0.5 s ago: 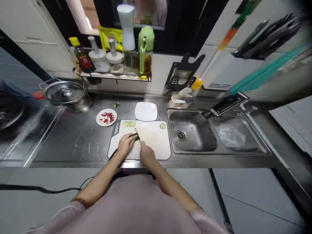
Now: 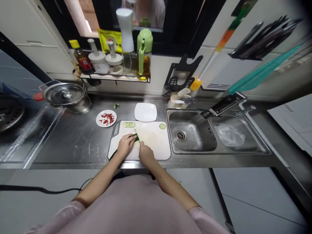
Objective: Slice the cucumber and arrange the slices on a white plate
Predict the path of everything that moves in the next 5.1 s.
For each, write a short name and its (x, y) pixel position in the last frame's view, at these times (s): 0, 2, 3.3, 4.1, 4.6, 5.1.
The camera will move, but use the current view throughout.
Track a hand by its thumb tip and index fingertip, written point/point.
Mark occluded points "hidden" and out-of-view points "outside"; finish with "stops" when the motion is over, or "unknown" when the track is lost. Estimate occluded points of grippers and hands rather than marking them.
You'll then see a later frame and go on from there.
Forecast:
kitchen knife with black handle: (138, 138) (138, 137) (153, 143) (154, 143) stops
cucumber slice: hidden hidden (143, 137) (135, 126) stops
left hand: (134, 139)/(137, 137) (134, 139)/(137, 136) (140, 135)/(142, 134) (133, 125)/(133, 122) (132, 123)/(133, 121) (136, 125)/(136, 124)
right hand: (144, 152)/(141, 147) (142, 149)/(140, 144) (155, 146)/(151, 140) (160, 148)/(156, 142) (160, 148)/(156, 142) (162, 149)/(158, 143)

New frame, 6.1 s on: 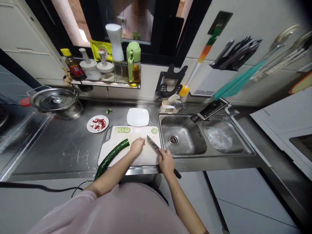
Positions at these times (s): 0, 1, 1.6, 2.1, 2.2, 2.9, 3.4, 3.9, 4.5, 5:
kitchen knife with black handle: (156, 147) (142, 145) (132, 144) (131, 144) stops
long green cucumber: (110, 156) (123, 144) (125, 145) stops
left hand: (144, 143)/(144, 144) (124, 146)/(125, 139) (125, 147)/(127, 141) stops
right hand: (161, 155)/(159, 149) (143, 150)/(143, 151) (135, 153)/(135, 152) (135, 154)/(134, 152) (135, 154)/(134, 152) (133, 158)/(132, 152) (133, 158)/(132, 152) (132, 157)/(132, 151) (132, 157)/(131, 151) (133, 153)/(131, 149)

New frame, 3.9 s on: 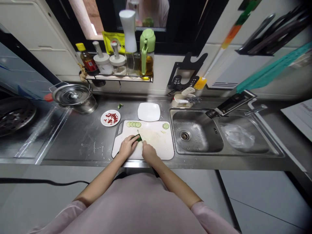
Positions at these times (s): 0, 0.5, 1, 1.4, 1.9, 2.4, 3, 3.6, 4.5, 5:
kitchen knife with black handle: (141, 138) (141, 139) (141, 138) (150, 139) (153, 141) (155, 142) (158, 142) (158, 141) (146, 138) (142, 138)
cucumber slice: hidden hidden hidden (145, 136) (145, 137) (146, 132) (141, 125) stops
left hand: (137, 141)/(139, 136) (137, 141)/(139, 136) (137, 141)/(139, 136) (133, 135)/(133, 130) (142, 134)/(144, 132) (143, 131)/(143, 130) (138, 125)/(139, 123) (135, 123)/(136, 121) (136, 140)/(139, 137) (136, 140)/(140, 137)
right hand: (144, 152)/(144, 146) (144, 151)/(143, 145) (145, 148)/(143, 144) (157, 146)/(153, 139) (158, 145)/(154, 139) (163, 147)/(159, 141) (165, 149)/(162, 142) (165, 148)/(162, 142) (148, 143)/(148, 142) (146, 146)/(145, 144)

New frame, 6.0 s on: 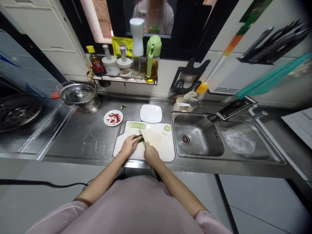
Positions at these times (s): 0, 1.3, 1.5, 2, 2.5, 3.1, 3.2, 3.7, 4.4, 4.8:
kitchen knife with black handle: (143, 139) (142, 139) (142, 139) (142, 138) (144, 138) (153, 142) (154, 142) (157, 146) stops
cucumber slice: hidden hidden hidden hidden hidden (146, 136) (147, 136) (151, 143) (145, 127) (146, 126)
left hand: (138, 140)/(141, 138) (138, 140)/(141, 138) (138, 140)/(141, 138) (138, 140)/(141, 138) (138, 140)/(141, 136) (142, 133)/(142, 130) (143, 135)/(145, 132) (148, 140)/(150, 139) (143, 127)/(144, 126) (143, 125)/(143, 124)
right hand: (148, 151)/(146, 147) (147, 151)/(144, 146) (146, 151)/(145, 146) (145, 150)/(144, 145) (149, 146)/(147, 143) (161, 146)/(157, 138) (161, 146)/(157, 138) (164, 150)/(161, 143) (168, 153)/(164, 145) (167, 152)/(164, 145)

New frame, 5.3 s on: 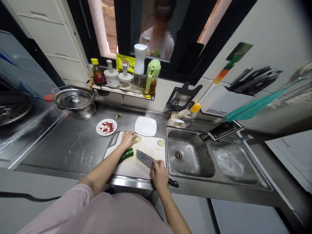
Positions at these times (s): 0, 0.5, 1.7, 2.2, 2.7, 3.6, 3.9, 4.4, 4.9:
kitchen knife with black handle: (148, 161) (149, 160) (145, 154) (136, 153) (135, 153) stops
left hand: (137, 141)/(138, 137) (128, 132)/(128, 131) (125, 151)/(127, 149) (129, 154)/(132, 151) stops
right hand: (156, 169)/(154, 160) (156, 168)/(153, 160) (144, 160)/(143, 159) (137, 160)/(138, 158) (136, 161)/(136, 160) (138, 168)/(137, 163) stops

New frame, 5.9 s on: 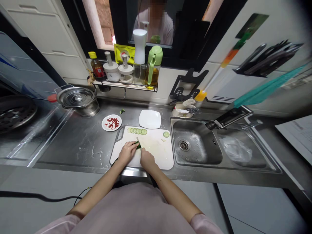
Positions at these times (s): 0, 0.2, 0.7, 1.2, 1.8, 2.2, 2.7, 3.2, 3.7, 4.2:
kitchen knife with black handle: (140, 145) (140, 144) (140, 143) (147, 146) (154, 147) (154, 154) (157, 156) (157, 154) stops
long green cucumber: (137, 146) (137, 146) (137, 148) (118, 163) (116, 166) stops
cucumber slice: hidden hidden hidden hidden (146, 141) (148, 150) (150, 152) (146, 135) (146, 132) (145, 132)
left hand: (136, 147)/(140, 144) (136, 147)/(139, 144) (136, 148)/(140, 144) (136, 147)/(139, 144) (142, 140)/(142, 136) (145, 148)/(148, 145) (149, 150)/(150, 150) (144, 133)/(143, 134) (144, 131)/(144, 131) (142, 128)/(142, 128)

